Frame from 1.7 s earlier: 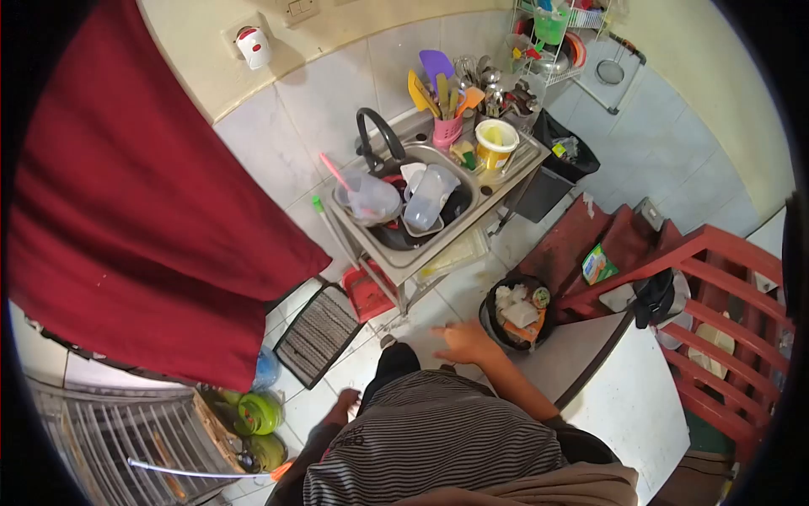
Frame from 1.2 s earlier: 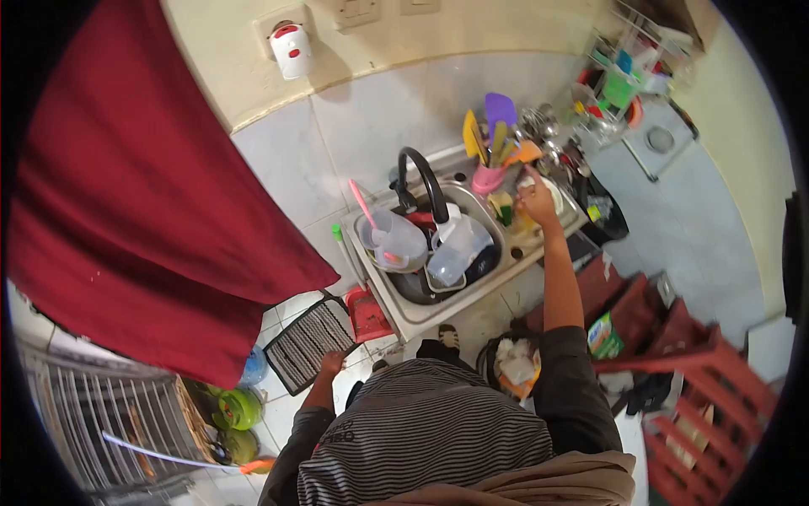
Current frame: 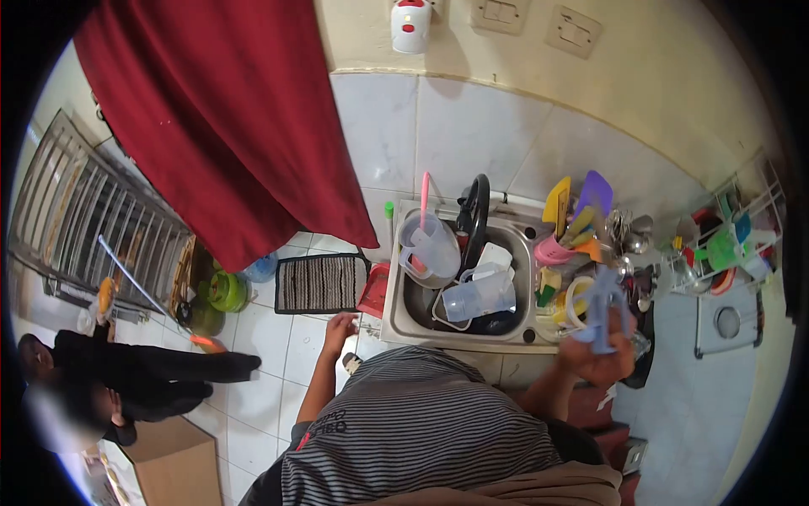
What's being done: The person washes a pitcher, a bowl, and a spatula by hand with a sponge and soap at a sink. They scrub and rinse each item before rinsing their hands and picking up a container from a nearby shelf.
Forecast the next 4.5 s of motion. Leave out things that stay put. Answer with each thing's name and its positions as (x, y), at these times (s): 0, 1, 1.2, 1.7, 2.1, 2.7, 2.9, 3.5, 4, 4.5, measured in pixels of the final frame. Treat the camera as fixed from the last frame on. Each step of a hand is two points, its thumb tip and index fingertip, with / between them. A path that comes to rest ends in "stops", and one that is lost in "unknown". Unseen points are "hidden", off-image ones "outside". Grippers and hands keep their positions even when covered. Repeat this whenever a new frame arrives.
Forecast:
small light-blue plastic clip: (604, 311) (311, 320) (310, 320) hidden hidden hidden hidden hidden hidden hidden
yellow-green dish sponge: hidden (588, 298) (579, 296) hidden hidden hidden hidden (584, 270) (555, 259) (534, 256)
small clear plastic pitcher: (478, 297) (478, 297) (478, 297) (478, 297) (478, 297) (486, 291) (496, 282) (491, 293) (506, 269) (521, 276)
left hand: (349, 316)/(356, 319) (297, 301)/(300, 303) (293, 303)/(299, 301) (355, 318)/(370, 317) (412, 303)/(415, 299) (498, 312)/(503, 269) (511, 302)/(503, 263) (518, 284)/(505, 270) (527, 299)/(521, 254) (521, 307)/(543, 263)
right hand: (595, 329)/(608, 322) (586, 306)/(596, 294) (572, 304)/(578, 292) (571, 297)/(572, 300) (564, 296)/(567, 296) (560, 306)/(561, 307) (569, 304)/(569, 302) (580, 286)/(585, 265) (548, 275)/(547, 254) (483, 290)/(473, 274)

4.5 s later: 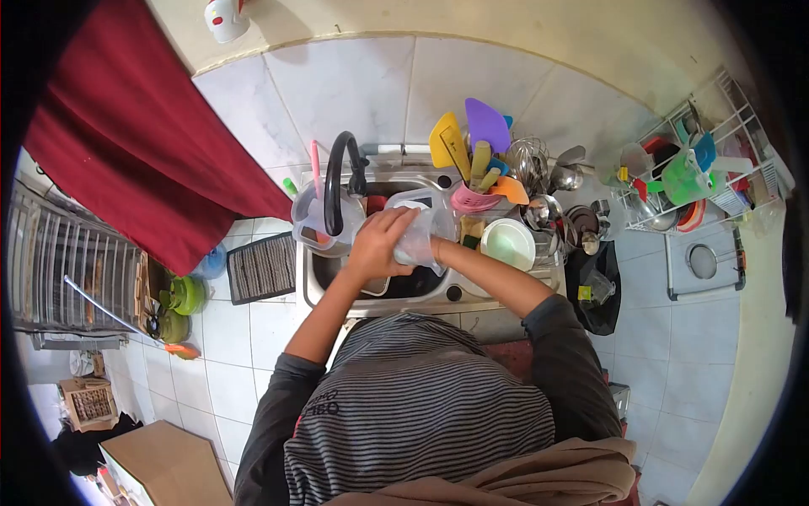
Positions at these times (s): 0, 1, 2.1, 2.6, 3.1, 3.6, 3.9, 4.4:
yellow-green dish sponge: (413, 210) (405, 209) (401, 202) (394, 198) (447, 239) (397, 210) (419, 185) (409, 211)
small clear plastic pitcher: (420, 231) (415, 211) (418, 220) (414, 214) (378, 198) (387, 212) (393, 212) (384, 214)
left hand: (409, 269)/(420, 217) (375, 223)/(364, 205) (408, 204)/(424, 210) (414, 204)/(417, 204) (399, 215)/(373, 194) (383, 212)/(401, 209) (386, 201)/(399, 204) (387, 218)/(390, 207)
right hand: (385, 252)/(373, 236) (402, 200)/(394, 198) (389, 228)/(393, 212) (400, 196)/(384, 190) (439, 216)/(438, 212) (409, 217)/(401, 196) (409, 199)/(406, 181) (404, 213)/(400, 196)

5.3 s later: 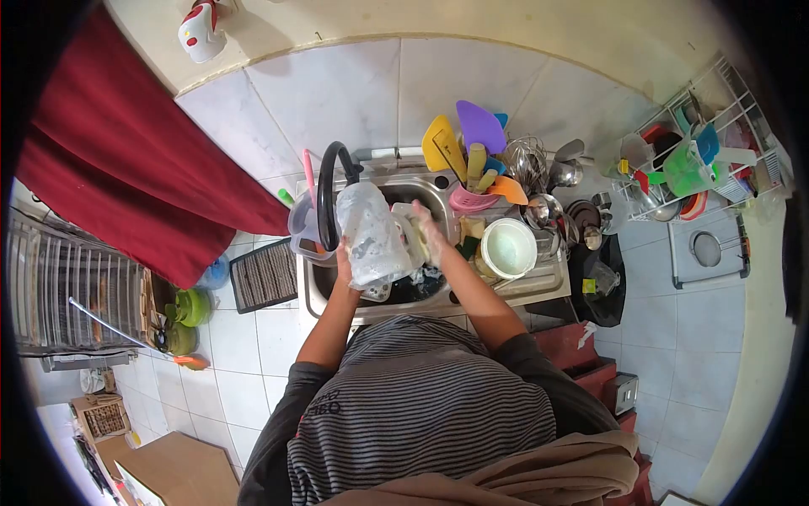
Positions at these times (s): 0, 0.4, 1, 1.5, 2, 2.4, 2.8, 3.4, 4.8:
yellow-green dish sponge: (412, 233) (411, 220) (371, 219) (394, 219) (417, 212) (407, 229) (385, 196) (378, 227) (383, 246)
small clear plastic pitcher: (372, 234) (382, 236) (387, 243) (381, 247) (382, 235) (380, 229) (392, 237) (383, 236) (391, 236)
left hand: (341, 234)/(373, 222) (380, 237)/(368, 216) (382, 229)/(385, 216) (369, 229)/(389, 221) (349, 222)/(379, 208) (367, 213)/(390, 208) (412, 257)/(381, 210) (403, 254)/(369, 205) (364, 226)/(389, 226)
right hand: (409, 208)/(397, 219) (391, 225)/(401, 218) (368, 227)/(365, 209) (393, 222)/(393, 207) (400, 213)/(405, 202) (394, 238)/(397, 221) (377, 195)/(385, 189) (370, 221)/(381, 211) (378, 237)/(384, 227)

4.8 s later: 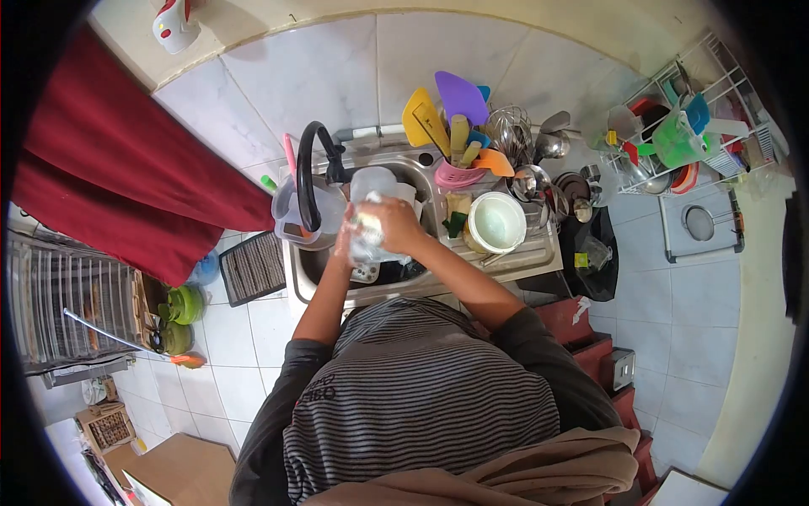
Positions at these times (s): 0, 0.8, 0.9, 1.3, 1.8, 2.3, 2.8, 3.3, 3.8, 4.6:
yellow-green dish sponge: (367, 224) (395, 233) (394, 223) (382, 212) (458, 241) (485, 223) (482, 226) (468, 220) (446, 213) (336, 201)
small clear plastic pitcher: (374, 213) (363, 208) (376, 205) (390, 209) (397, 220) stops
large clear plastic pitcher: (306, 209) (306, 209) (306, 209) (306, 209) (306, 209) (307, 211) (307, 210) (307, 232) (331, 228) (349, 212)
left hand: (347, 206)/(374, 205) (338, 201)/(371, 188) (351, 199)/(379, 190) (367, 196)/(394, 192) (355, 222)/(362, 220) (277, 226)/(287, 229) (300, 203)/(293, 210) (351, 250)/(346, 245) (364, 236)/(349, 239) (329, 209)/(344, 199)
right hand: (361, 215)/(367, 204) (384, 230)/(386, 210) (376, 229)/(374, 207) (367, 210)/(368, 191) (444, 225)/(448, 215) (486, 233)/(486, 211) (484, 234)/(482, 218) (481, 229)/(480, 219) (444, 224)/(437, 196) (336, 215)/(330, 191)

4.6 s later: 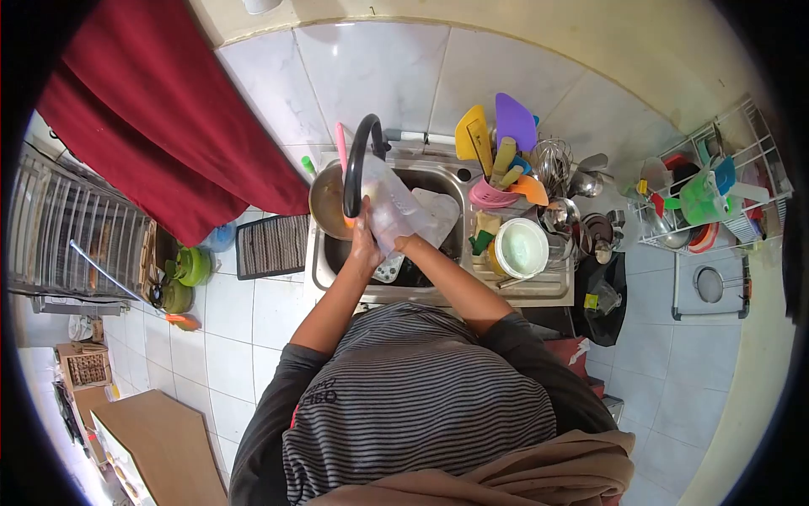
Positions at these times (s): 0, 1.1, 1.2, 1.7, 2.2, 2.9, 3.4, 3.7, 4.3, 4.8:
yellow-green dish sponge: (375, 195) (412, 199) (415, 205) hidden hidden hidden hidden (418, 187) hidden hidden
large clear plastic pitcher: (392, 206) (419, 197) (419, 204) (419, 201) (420, 200) (442, 199) (462, 202) (448, 204) (448, 211) (429, 180)
left hand: (371, 200)/(385, 194) (408, 201)/(418, 191) (400, 207)/(418, 191) (398, 182)/(416, 184) (403, 177)/(415, 178) (434, 186)/(430, 180) (427, 203)/(420, 191) (440, 195)/(439, 192) (435, 184)/(446, 190) (419, 158)/(427, 160)
right hand: (373, 208)/(372, 184) (408, 203)/(401, 181) (408, 200)/(405, 178) (398, 197)/(398, 178) (408, 195)/(400, 175) (429, 195)/(420, 175) (450, 182)/(442, 166) (431, 193)/(425, 181) (423, 192)/(421, 177) (411, 187)/(412, 169)

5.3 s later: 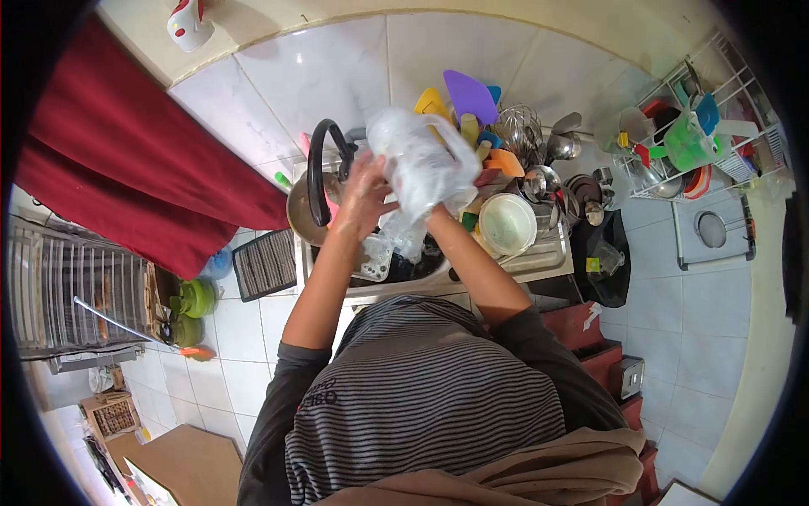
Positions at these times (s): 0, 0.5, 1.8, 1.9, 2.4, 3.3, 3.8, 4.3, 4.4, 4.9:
yellow-green dish sponge: hidden hidden (390, 190) (416, 192) (400, 200) (432, 199) (419, 213) (410, 206) (421, 169) (397, 168)
large clear plastic pitcher: (422, 162) (403, 187) (400, 212) (388, 213) (379, 187) (374, 198) (374, 187) (397, 207) (410, 218) (395, 191)
left hand: (380, 160)/(383, 153) (376, 169)/(404, 170) (387, 201)/(399, 192) (378, 207)/(392, 192) (377, 186)/(376, 179) (335, 197)/(374, 176) (351, 187)/(377, 180) (388, 222)/(395, 210) (405, 231)/(406, 211) (409, 224)/(391, 184)
right hand: (405, 154)/(388, 145) (394, 176)/(385, 170) (395, 181)/(390, 173) (404, 183)/(405, 176) (391, 212)/(404, 183) (418, 189)/(419, 177) (393, 201)/(398, 194) (395, 191)/(393, 186) (398, 166)/(400, 157) (383, 160)/(388, 157)

